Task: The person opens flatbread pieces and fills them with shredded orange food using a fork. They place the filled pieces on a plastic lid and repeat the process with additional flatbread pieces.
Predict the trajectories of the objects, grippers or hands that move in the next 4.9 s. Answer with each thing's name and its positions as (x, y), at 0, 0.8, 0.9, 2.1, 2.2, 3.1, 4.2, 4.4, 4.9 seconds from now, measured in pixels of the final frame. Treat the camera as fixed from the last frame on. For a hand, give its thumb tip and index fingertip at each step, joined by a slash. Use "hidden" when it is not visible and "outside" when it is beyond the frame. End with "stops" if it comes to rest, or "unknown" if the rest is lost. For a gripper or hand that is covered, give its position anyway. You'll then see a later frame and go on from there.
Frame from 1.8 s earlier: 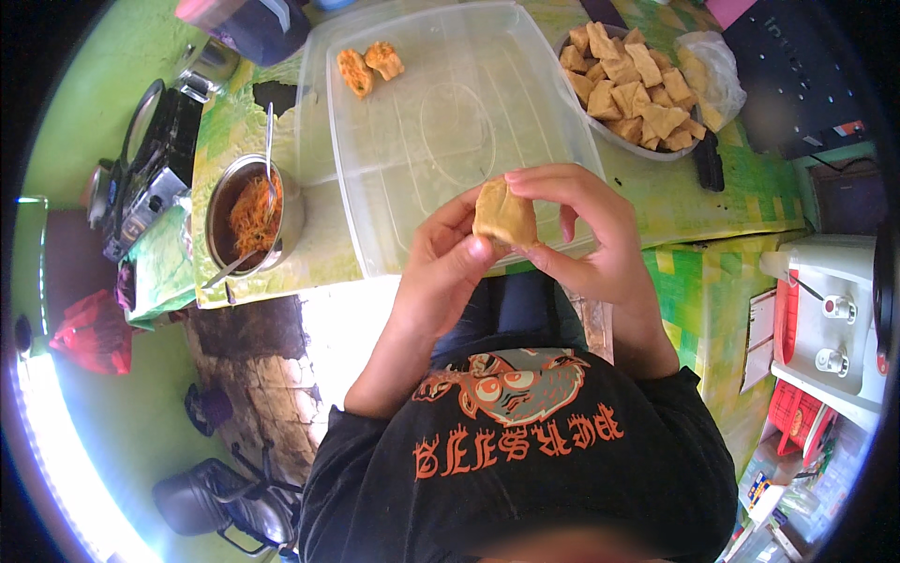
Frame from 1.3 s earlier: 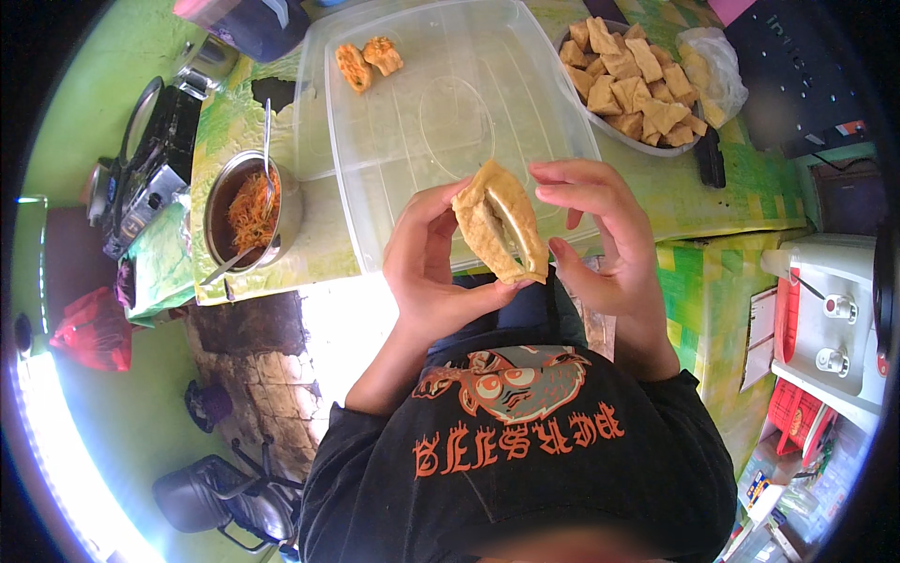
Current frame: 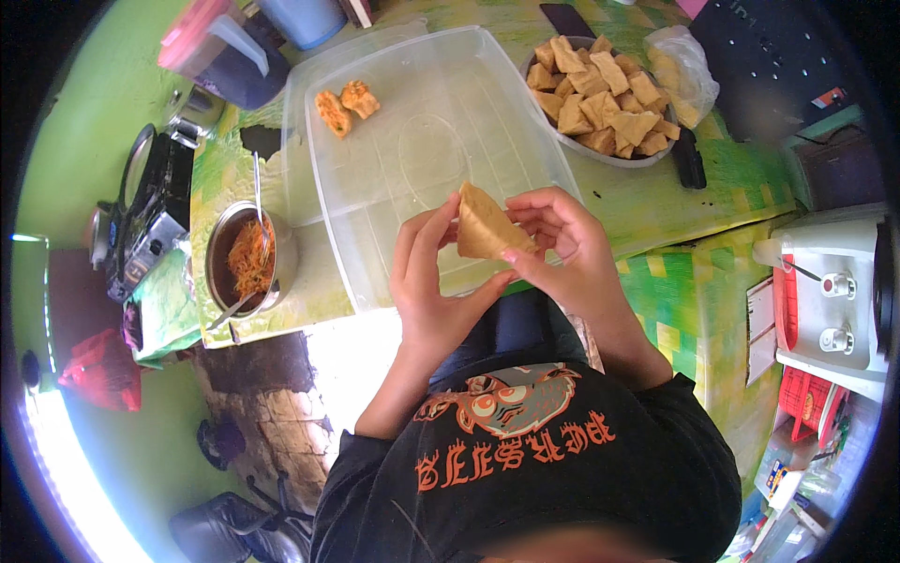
fried tofu pocket: (489, 227) (578, 190) (584, 189) hidden hidden hidden hidden hidden hidden
fried tofu pocket: (572, 115) (572, 115) (572, 115) (575, 111) (572, 113) (441, 203) (449, 217) stops
left hand: (501, 267)/(453, 200) (440, 246)/(428, 218) (441, 246)/(431, 220) (448, 248)/(441, 221) (451, 248)/(442, 222) (452, 247)/(439, 204) (459, 247)/(448, 213) (457, 250)/(451, 217) (452, 250)/(448, 214)
right hand: (504, 253)/(512, 206) (607, 214)/(567, 181) (613, 204)/(587, 168) (593, 133)/(586, 120) (582, 138)/(576, 125) (485, 235)/(465, 214) (471, 234)/(465, 205) (471, 234)/(463, 205) (472, 226)/(460, 211)

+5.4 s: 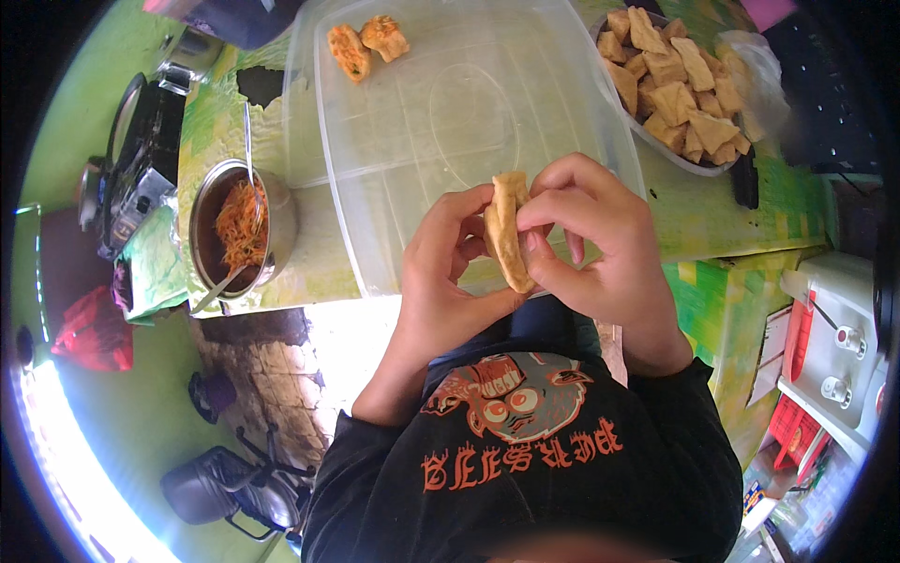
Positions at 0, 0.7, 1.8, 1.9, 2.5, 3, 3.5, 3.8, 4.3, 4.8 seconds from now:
fried tofu pocket: (508, 229) (461, 249) (333, 290) (316, 276) (220, 328) (209, 325) (210, 325) (213, 323) (204, 328) (203, 316)
metal fork: (250, 158) (250, 158) (250, 158) (250, 158) (250, 158) (218, 165) (193, 192) (199, 197) (218, 167) (235, 155)
left hand: (534, 281)/(499, 190) (495, 294)/(434, 204) (375, 326)/(306, 239) (346, 313)/(276, 246) (249, 335)/(198, 319) (235, 326)/(185, 319) (234, 327)/(188, 317) (236, 333)/(194, 318) (229, 325)/(183, 325) (224, 318)/(184, 317)
right hand: (536, 235)/(527, 223) (528, 248)/(523, 205) (392, 319)/(324, 312) (359, 305)/(280, 285) (282, 94)/(298, 105) (204, 129)/(223, 140) (188, 180)/(193, 184) (187, 188)/(196, 192) (199, 145)/(218, 160) (224, 94)/(234, 119)

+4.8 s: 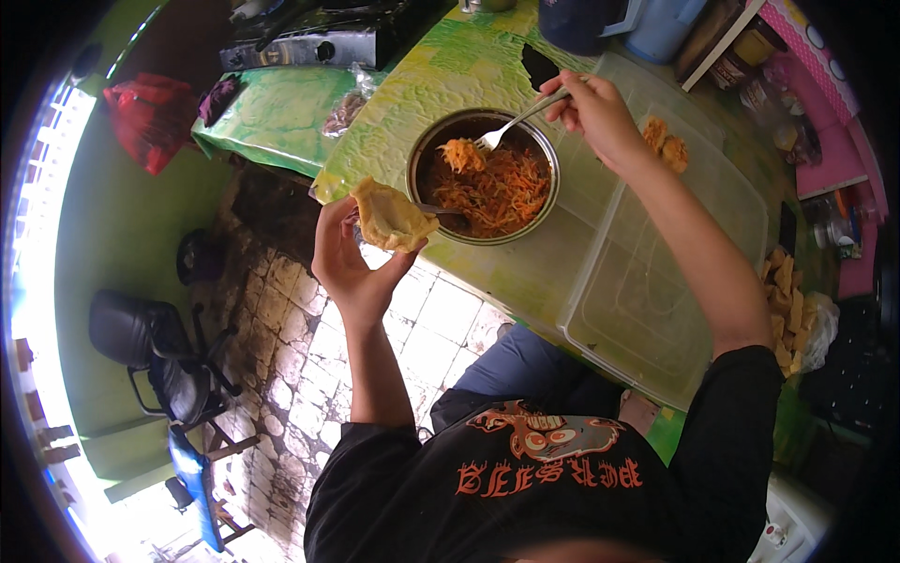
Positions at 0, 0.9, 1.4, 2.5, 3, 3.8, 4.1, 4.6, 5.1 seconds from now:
fried tofu pocket: (391, 217) (436, 164) (456, 154) (461, 143) (467, 143) stops
metal fork: (520, 118) (550, 71) (555, 76) (579, 62) (551, 78) (593, 42) (587, 72) (578, 76) (607, 66)
left hand: (419, 240)/(363, 197) (460, 191)/(403, 146) (481, 188)/(425, 138) (488, 174)/(439, 124) (492, 173)/(443, 122) (489, 166)/(437, 120) (494, 173)/(445, 119) (497, 174)/(449, 120) (494, 170)/(444, 125)
right hand: (563, 72)/(543, 93) (627, 11)/(600, 25) (616, 13)/(591, 34) outside/(648, 10) (640, 4)/(613, 30) outside/(668, 8) outside/(670, 20) (674, 4)/(631, 43) (729, 11)/(669, 35)

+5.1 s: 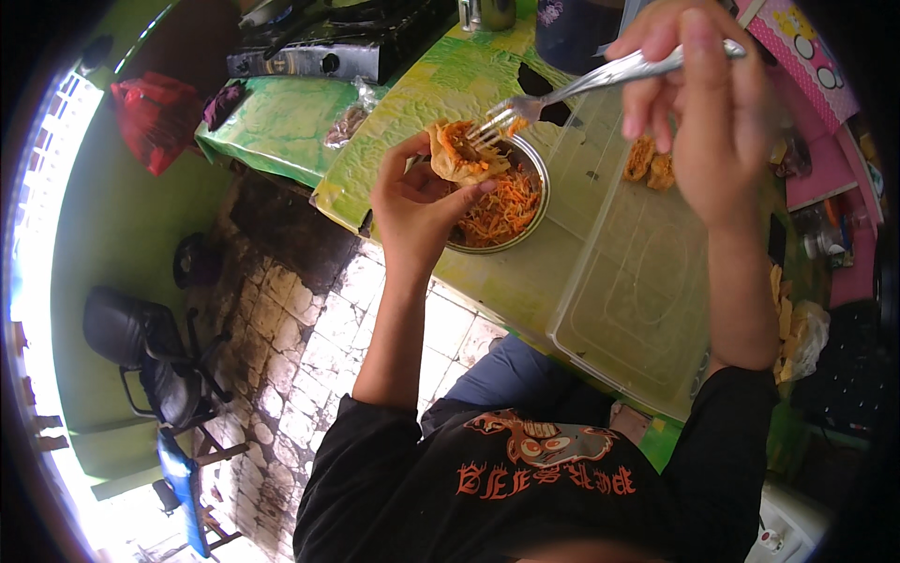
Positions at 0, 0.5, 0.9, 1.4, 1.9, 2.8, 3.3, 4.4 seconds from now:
metal fork: (584, 84) (562, 87) (560, 99) (583, 78) (577, 97) (585, 96) (578, 97) (596, 111)
left hand: (487, 183)/(441, 139) (488, 190)/(439, 141) (492, 187)/(441, 140) (476, 182)/(429, 136) (481, 184)/(438, 136) (495, 187)/(453, 126) (487, 197)/(455, 122) (490, 184)/(447, 126)
right hand: (697, 27)/(644, 54) (660, 25)/(625, 48) (639, 42)/(601, 74) (680, 34)/(641, 54) (662, 47)/(623, 72) (678, 49)/(643, 71) (686, 45)/(651, 65) (723, 86)/(660, 99)

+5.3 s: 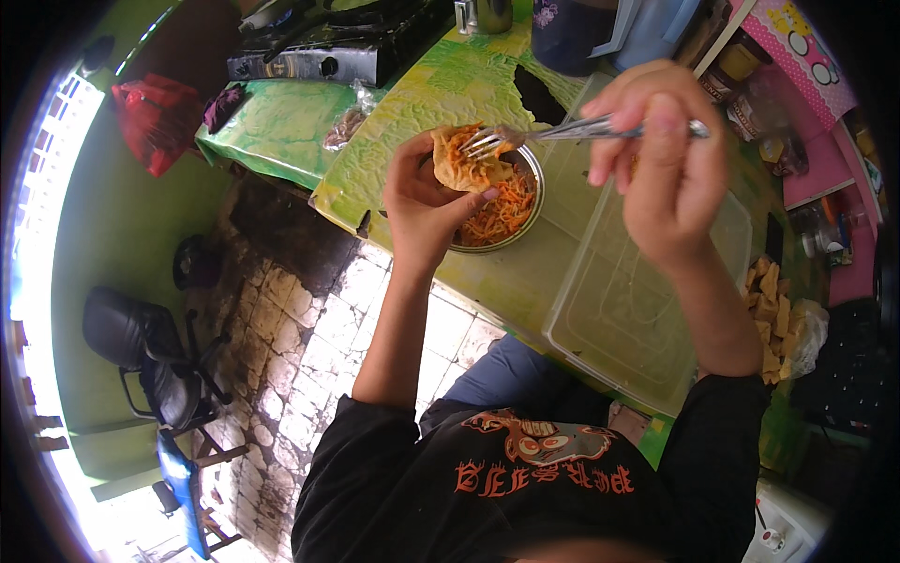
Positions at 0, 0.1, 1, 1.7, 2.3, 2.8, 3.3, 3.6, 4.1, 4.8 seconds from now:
fried tofu pocket: (468, 159) (462, 162) (471, 166) (466, 164) (473, 166) (460, 166) (445, 155) (467, 153) (482, 151) (522, 133)
metal fork: (574, 131) (592, 106) (569, 147) (590, 117) (580, 121) (587, 106) (542, 176) (533, 176) stops
left hand: (493, 191)/(444, 132) (491, 195)/(441, 134) (496, 198)/(447, 138) (492, 201)/(443, 135) (496, 197)/(446, 131) (482, 196)/(431, 135) (471, 177)/(416, 137) (480, 179)/(439, 130) (500, 189)/(459, 127) (507, 190)/(451, 128)
right hand: (668, 94)/(625, 106) (716, 88)/(661, 95) (646, 126)/(601, 142) (678, 94)/(634, 100) (657, 92)/(620, 106) (656, 84)/(628, 100) (568, 142)/(575, 136) (500, 196)/(522, 109) (490, 180)/(502, 96) (556, 153)/(509, 74)

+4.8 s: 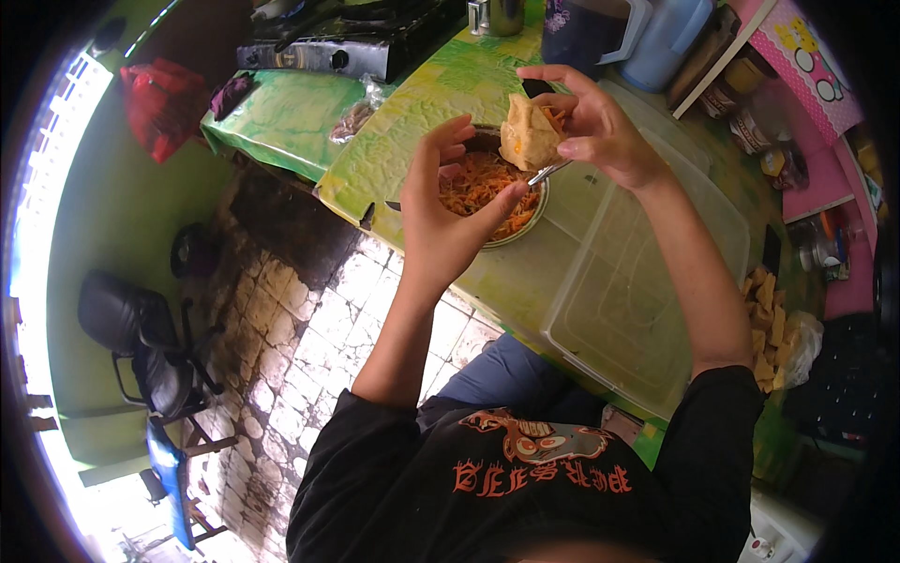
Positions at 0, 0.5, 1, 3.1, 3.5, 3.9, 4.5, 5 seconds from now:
fried tofu pocket: (532, 132) (532, 128) (524, 118) (476, 166) (449, 148) stops
metal fork: (544, 173) (544, 173) (544, 173) (544, 173) (532, 168) (521, 162) (568, 89) (574, 92)
left hand: (514, 187)/(462, 124) (338, 161)/(402, 118) (415, 158)/(409, 126) (486, 193)/(470, 152) (442, 172)/(428, 134) (446, 164)/(430, 126) (461, 162)/(440, 120) (458, 167)/(437, 126)
right hand: (563, 153)/(521, 76) (563, 143)/(518, 74) (552, 123)/(503, 71) (511, 179)/(490, 79) (557, 126)/(568, 125) (543, 124)/(533, 133) (650, 70)/(625, 62) (659, 72)/(636, 67)

